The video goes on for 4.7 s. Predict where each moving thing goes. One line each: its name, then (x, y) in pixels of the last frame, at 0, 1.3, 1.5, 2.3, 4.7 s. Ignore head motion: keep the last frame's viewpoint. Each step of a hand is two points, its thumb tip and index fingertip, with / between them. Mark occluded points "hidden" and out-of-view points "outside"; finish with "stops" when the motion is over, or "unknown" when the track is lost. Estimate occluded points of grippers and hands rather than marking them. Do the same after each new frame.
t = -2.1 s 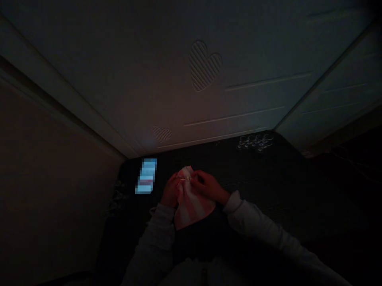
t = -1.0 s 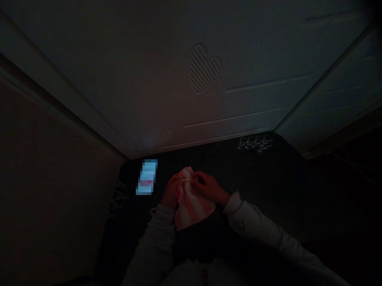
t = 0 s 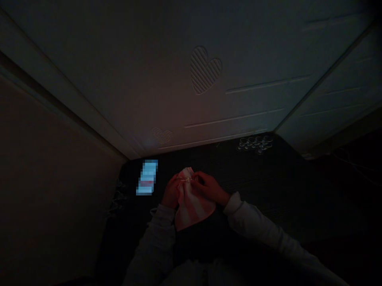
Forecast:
right hand: (193, 182)/(191, 179) (192, 182)/(191, 179) (192, 182)/(191, 179) (192, 182)/(192, 180) (196, 174)/(193, 176)

